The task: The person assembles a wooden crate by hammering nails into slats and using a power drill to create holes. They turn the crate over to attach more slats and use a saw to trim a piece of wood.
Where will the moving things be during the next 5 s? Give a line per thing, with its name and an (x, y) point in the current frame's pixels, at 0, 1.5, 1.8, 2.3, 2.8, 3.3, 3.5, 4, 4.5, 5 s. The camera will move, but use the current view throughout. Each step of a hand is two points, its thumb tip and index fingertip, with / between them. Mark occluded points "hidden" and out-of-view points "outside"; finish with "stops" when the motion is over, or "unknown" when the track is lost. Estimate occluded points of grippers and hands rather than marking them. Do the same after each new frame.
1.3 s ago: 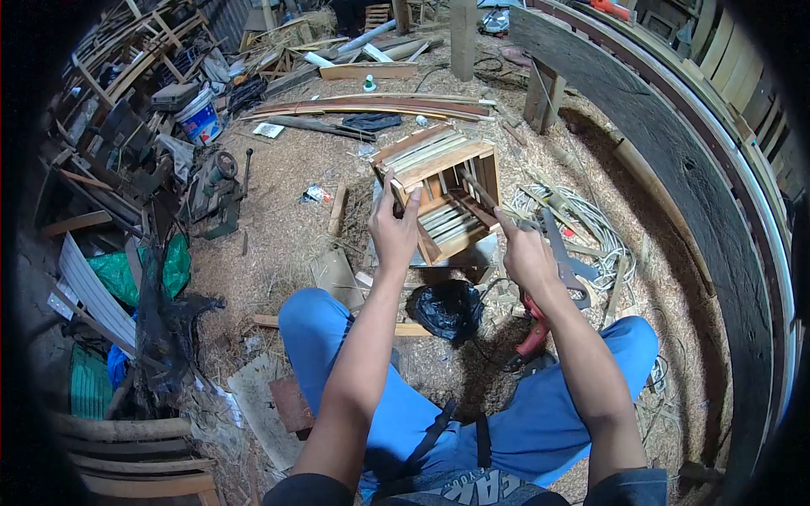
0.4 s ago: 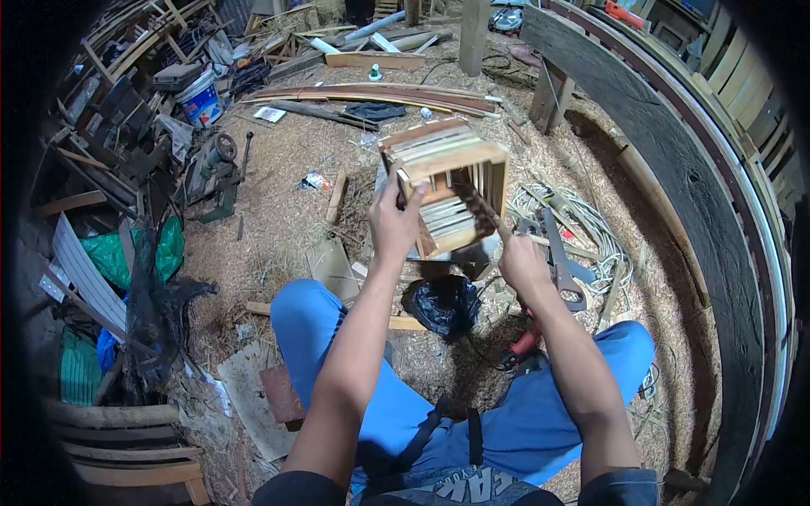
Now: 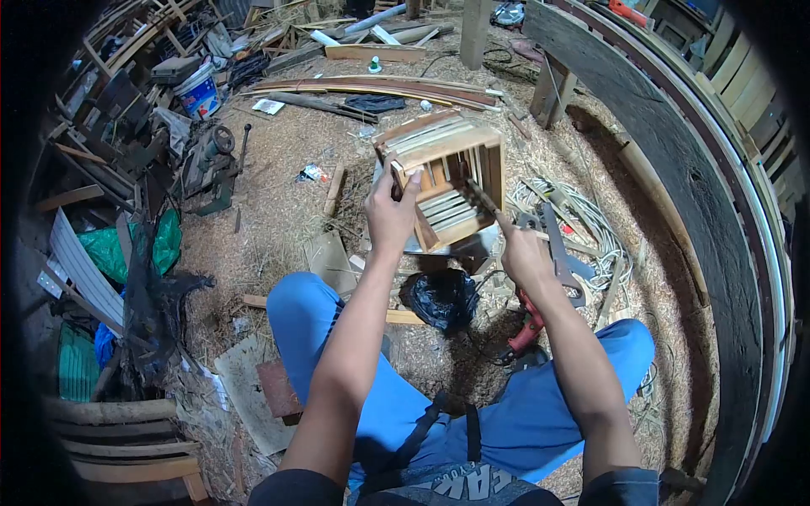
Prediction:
slatted wooden crate: (443, 180) (437, 174) (447, 186) (453, 199) (456, 197) stops
hammer with wooden handle: (486, 204) (498, 199) (506, 221) (503, 215) (506, 218) (509, 220) (506, 228) (505, 226) (509, 221) (504, 232)
left hand: (415, 172)/(394, 151) (411, 167)/(390, 151) (443, 223)/(417, 189) (453, 237)/(425, 203) (449, 239)/(423, 203) (443, 236)/(420, 197) stops
right hand: (515, 242)/(502, 203) (531, 239)/(512, 206) (527, 236)/(510, 213) (523, 236)/(508, 209) (528, 243)/(514, 223) (525, 245)/(515, 221) (523, 252)/(506, 220) (527, 247)/(511, 224) (528, 254)/(517, 227) (526, 261)/(516, 239)

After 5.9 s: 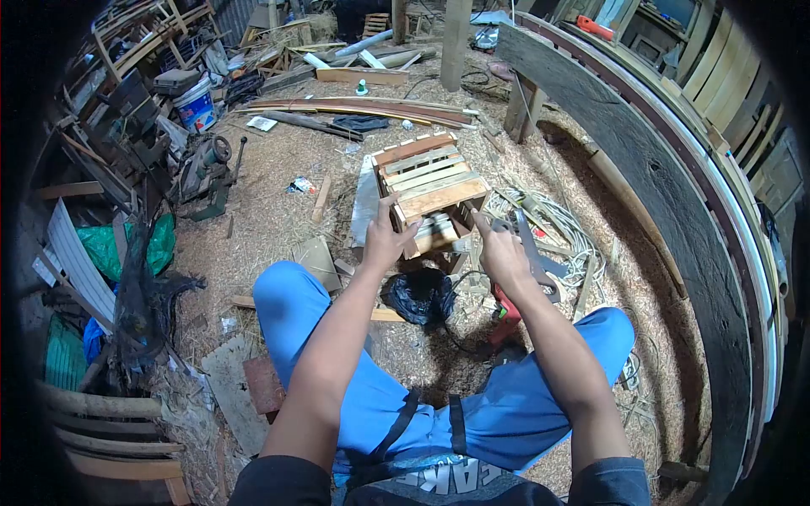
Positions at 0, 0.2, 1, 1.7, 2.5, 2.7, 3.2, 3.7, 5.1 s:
hammer with wooden handle: (475, 215) (469, 226) (473, 221) (482, 223) (478, 210) (474, 225) (474, 226) (478, 221) (442, 244)
left hand: (420, 219)/(397, 191) (419, 220)/(396, 192) (419, 219)/(395, 192) (420, 220)/(395, 192) (420, 219)/(395, 191) (417, 220)/(393, 193) (419, 219)/(394, 192) (420, 220)/(396, 193) (401, 216)/(392, 185)
right hand: (496, 244)/(478, 208) (494, 245)/(480, 221) (502, 247)/(482, 214) (509, 252)/(490, 225) (502, 242)/(484, 210) (499, 239)/(485, 224) (505, 249)/(487, 226) (502, 263)/(488, 229) (472, 288)/(463, 254)

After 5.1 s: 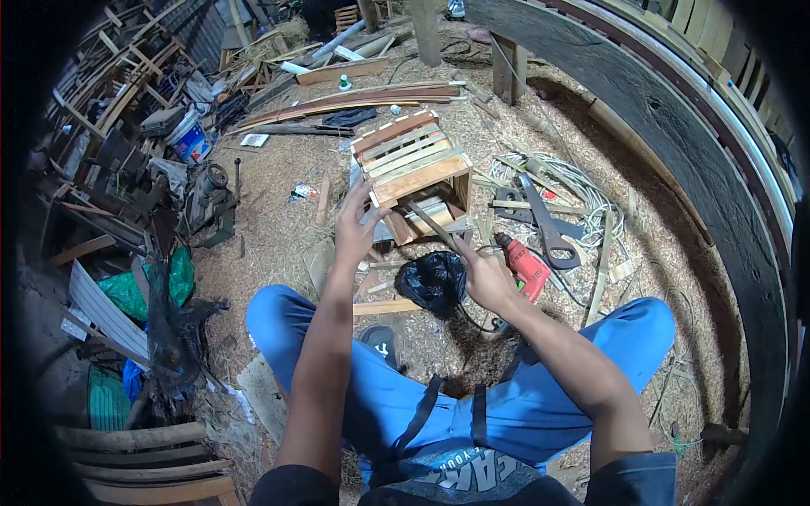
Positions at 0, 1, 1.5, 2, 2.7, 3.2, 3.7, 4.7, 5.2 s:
slatted wooden crate: (414, 173) (403, 157) (399, 155) (396, 155) (399, 155) (399, 155) (399, 156) (393, 155) (400, 153)
hammer with wooden handle: (435, 228) (406, 198) (399, 188) (395, 191) (399, 188) (394, 190) (401, 185) (425, 169) (449, 182)
left hand: (387, 207)/(371, 178) (354, 151)/(349, 142) (349, 144)/(345, 139) (349, 145)/(344, 136) (350, 145)/(345, 138) (351, 143)/(346, 137) (351, 148)/(346, 139) (332, 138)/(344, 139) (340, 134)/(352, 137)
right hand: (474, 268)/(459, 234) (449, 237)/(429, 205) (446, 225)/(423, 194) (440, 219)/(419, 192) (433, 208)/(413, 186) (434, 213)/(414, 189) (431, 211)/(412, 188) (455, 201)/(441, 179) (480, 207)/(464, 189)

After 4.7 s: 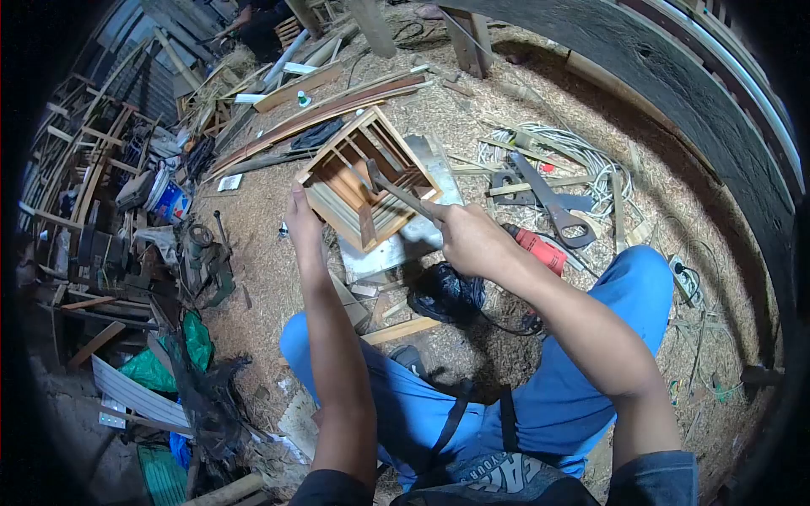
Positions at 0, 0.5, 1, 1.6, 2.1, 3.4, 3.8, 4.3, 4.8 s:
hammer with wooden handle: (405, 197) (436, 206) (465, 187) (473, 149) (457, 139) (436, 136) (413, 94) (405, 105) (451, 139)
left hand: (294, 183)/(309, 176) (302, 176)/(316, 173) (311, 178)/(312, 178) (314, 177)/(308, 175) (333, 197)/(330, 205) (302, 154)/(304, 153) (307, 180)/(307, 181) (326, 188)/(319, 169) (324, 187)/(320, 173)
right hand: (448, 228)/(426, 203) (479, 227)/(456, 208) (505, 204)/(502, 185) (514, 177)/(510, 159) (491, 168)/(488, 156) (420, 165)/(430, 172) (420, 143)/(431, 127) (430, 151)/(439, 126) (469, 165)/(467, 184)

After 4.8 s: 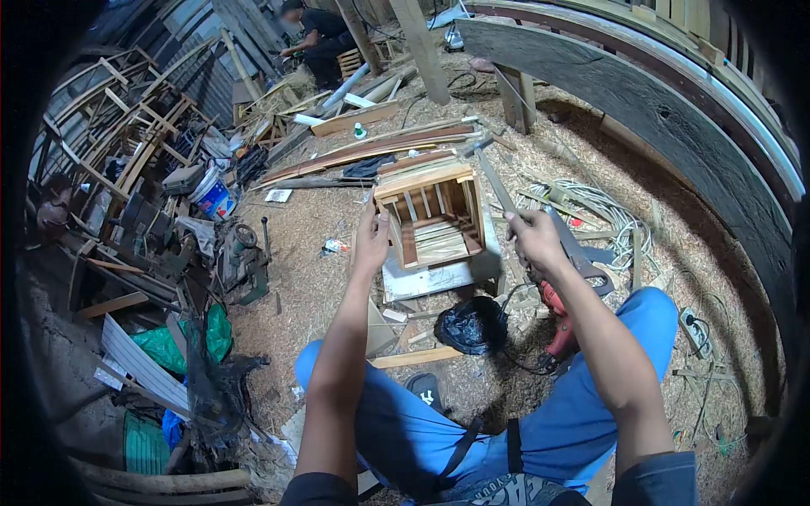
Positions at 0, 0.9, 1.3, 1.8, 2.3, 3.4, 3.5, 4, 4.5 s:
hammer with wooden handle: (496, 185) (482, 255) (453, 254) (446, 246) (451, 244) (443, 258) (442, 260) (443, 246) (458, 230)
left hand: (383, 211)/(379, 198) (372, 198)/(388, 191) (376, 205)/(390, 194) (380, 207)/(392, 196) (378, 209)/(392, 199) (380, 208)/(395, 204) (383, 210)/(398, 206) (376, 208)/(394, 198) (374, 206)/(392, 200)
right hand: (509, 208)/(505, 224) (517, 275)/(511, 279) (483, 265)/(467, 250) (477, 266)/(467, 257) (481, 253)/(470, 238) (481, 270)/(460, 251) (484, 278)/(461, 263) (471, 261)/(459, 249) (471, 243)/(464, 226)

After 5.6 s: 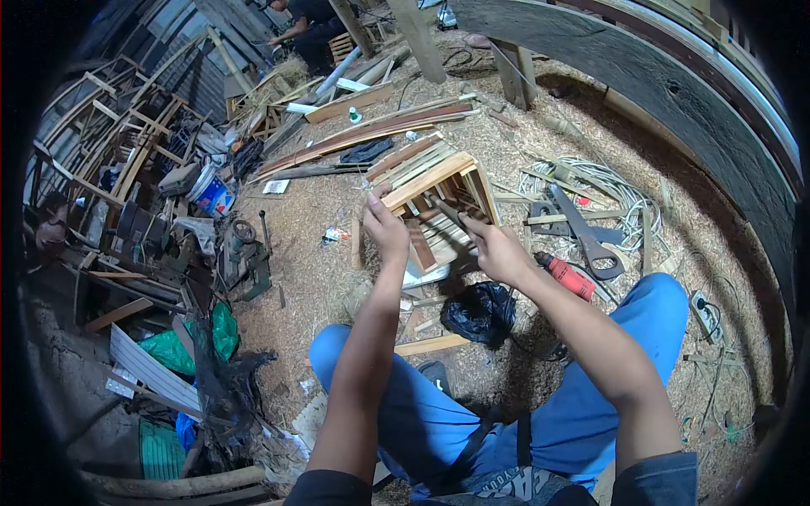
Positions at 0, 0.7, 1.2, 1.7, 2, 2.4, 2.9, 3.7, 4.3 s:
hammer with wooden handle: (451, 214) (449, 223) (437, 232) (442, 229) (443, 222) (434, 228) (436, 234) (509, 265) (552, 187)
left hand: (367, 193)/(387, 186) (368, 194)/(387, 184) (364, 193)/(386, 184) (366, 194)/(388, 184) (366, 195)/(389, 185) (366, 192)/(387, 182) (376, 205)/(379, 189) (410, 224)/(411, 214) (413, 232)/(397, 215)
right hand: (477, 241)/(460, 221) (478, 245)/(464, 230) (465, 251)/(452, 237) (466, 252)/(453, 240) (466, 251)/(464, 248) (462, 249)/(463, 251) (469, 257)/(467, 259) (554, 280)/(533, 261) (597, 230)/(588, 199)

